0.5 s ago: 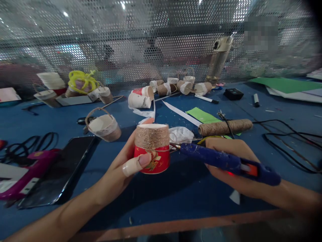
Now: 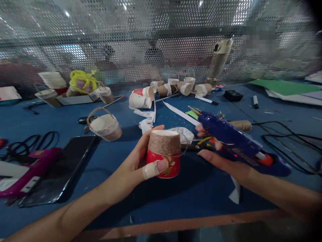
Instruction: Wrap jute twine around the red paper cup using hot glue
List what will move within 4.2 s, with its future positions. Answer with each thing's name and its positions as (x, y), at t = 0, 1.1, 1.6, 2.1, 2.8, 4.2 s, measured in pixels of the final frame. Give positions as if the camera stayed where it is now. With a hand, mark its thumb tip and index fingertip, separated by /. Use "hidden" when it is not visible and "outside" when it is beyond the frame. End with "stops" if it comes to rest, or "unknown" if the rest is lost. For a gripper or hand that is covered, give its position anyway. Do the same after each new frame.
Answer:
red paper cup wrapped in twine: (164, 154) (164, 151) (164, 155) (165, 156) (167, 158) (170, 162)
blue hot glue gun: (236, 143) (221, 157) (227, 147) (220, 145) (213, 143) (213, 150)
left hand: (169, 159)/(165, 128) (172, 156)/(162, 131) (173, 158)/(163, 135) (173, 157)/(164, 136) (175, 158)/(165, 137) (183, 172)/(174, 133)
right hand: (196, 155)/(202, 124) (189, 168)/(193, 161) (193, 158)/(203, 157) (191, 158)/(198, 154) (188, 156)/(195, 153) (188, 160)/(197, 153)

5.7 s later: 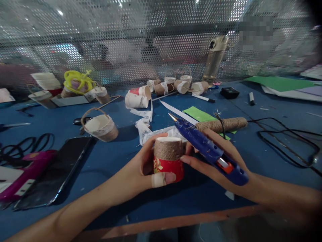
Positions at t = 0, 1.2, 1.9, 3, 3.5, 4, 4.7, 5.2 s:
red paper cup wrapped in twine: (169, 160) (151, 147) (151, 146) (149, 149) (149, 148) (148, 148) (148, 147) (156, 147)
blue hot glue gun: (209, 149) (235, 171) (224, 173) (226, 169) (226, 168) (226, 167) (222, 161) (230, 159)
left hand: (178, 172)/(172, 137) (165, 160)/(151, 124) (164, 158)/(149, 123) (156, 157)/(151, 124) (154, 156)/(152, 126) (154, 152)/(153, 124) (148, 153)/(153, 126) (163, 154)/(157, 129)
right hand: (182, 161)/(192, 152) (205, 160)/(215, 172) (203, 152)/(218, 170) (205, 159)/(220, 166) unknown

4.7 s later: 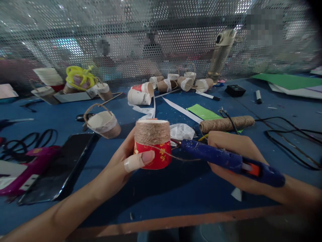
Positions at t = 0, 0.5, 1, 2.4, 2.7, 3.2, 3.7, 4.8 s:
red paper cup wrapped in twine: (152, 145) (160, 145) (161, 145) (163, 154) (165, 156) (168, 159) (171, 163) (174, 162)
blue hot glue gun: (229, 161) (240, 159) (224, 165) (223, 129) (222, 128) (219, 130) (219, 131) (216, 135)
left hand: (153, 151)/(157, 123) (168, 152)/(161, 126) (171, 150)/(158, 123) (176, 160)/(161, 136) (175, 164)/(162, 137) (176, 171)/(166, 140) (176, 177)/(166, 142) (181, 176)/(173, 139)
right hand: (208, 159)/(224, 165) (198, 167)/(203, 150) (188, 176)/(198, 158) (197, 149)/(211, 142) (194, 150)/(210, 144) (193, 153)/(205, 146) (192, 153)/(199, 151) (187, 154)/(199, 149)

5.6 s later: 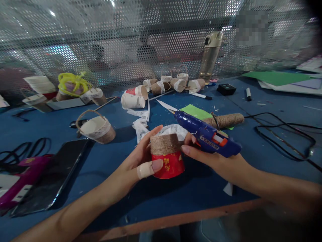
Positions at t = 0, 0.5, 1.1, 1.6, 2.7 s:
red paper cup wrapped in twine: (167, 156) (162, 161) (163, 162) (160, 155) (146, 146)
blue hot glue gun: (206, 134) (203, 146) (201, 148) (210, 150) (229, 166)
left hand: (165, 159)/(163, 127) (173, 167)/(165, 143) (173, 169)/(168, 134) (162, 158)/(158, 128) (155, 154)/(144, 121)
right hand: (179, 150)/(191, 147) (180, 158)/(188, 155) (180, 161)/(187, 155) (182, 160)/(190, 153) (202, 155)/(213, 166)

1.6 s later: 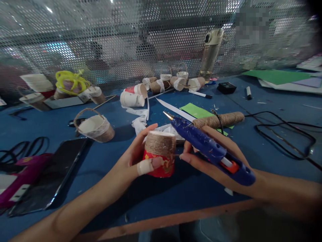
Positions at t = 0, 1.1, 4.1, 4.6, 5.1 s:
red paper cup wrapped in twine: (159, 154) (145, 145) (145, 147) (146, 148) (144, 146)
blue hot glue gun: (210, 149) (229, 165) (221, 165) (219, 158) (218, 152)
left hand: (161, 157)/(157, 127) (154, 153)/(143, 120) (152, 157)/(143, 118) (150, 156)/(144, 119) (149, 155)/(144, 118)
right hand: (182, 159)/(190, 152) (202, 154)/(213, 165) (201, 162)/(215, 163) unknown

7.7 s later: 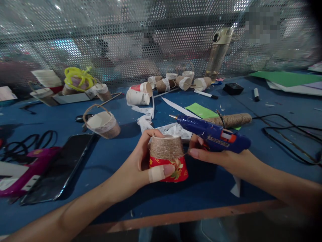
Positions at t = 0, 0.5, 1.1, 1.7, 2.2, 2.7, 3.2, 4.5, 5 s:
red paper cup wrapped in twine: (168, 159) (169, 159) (170, 159) (168, 158) (161, 153) (155, 150) (138, 147) (161, 149) (162, 146)
blue hot glue gun: (212, 134) (211, 135) (212, 134) (209, 136) (212, 125) (227, 118) (207, 120) (210, 117) (210, 118)
left hand: (180, 165)/(163, 143) (181, 166)/(164, 144) (181, 166)/(165, 143) (179, 167)/(170, 131) (173, 164)/(162, 124) (155, 164)/(157, 120) (135, 163)/(145, 109) (161, 149)/(168, 133) (165, 149)/(170, 133)
right hand: (187, 156)/(200, 149) (187, 155)/(199, 148) (187, 156)/(198, 146) (187, 154)/(196, 147) (187, 140)/(192, 131) (195, 126)/(204, 129) (191, 132)/(194, 118) (197, 125)/(198, 131) (199, 124)/(200, 140)

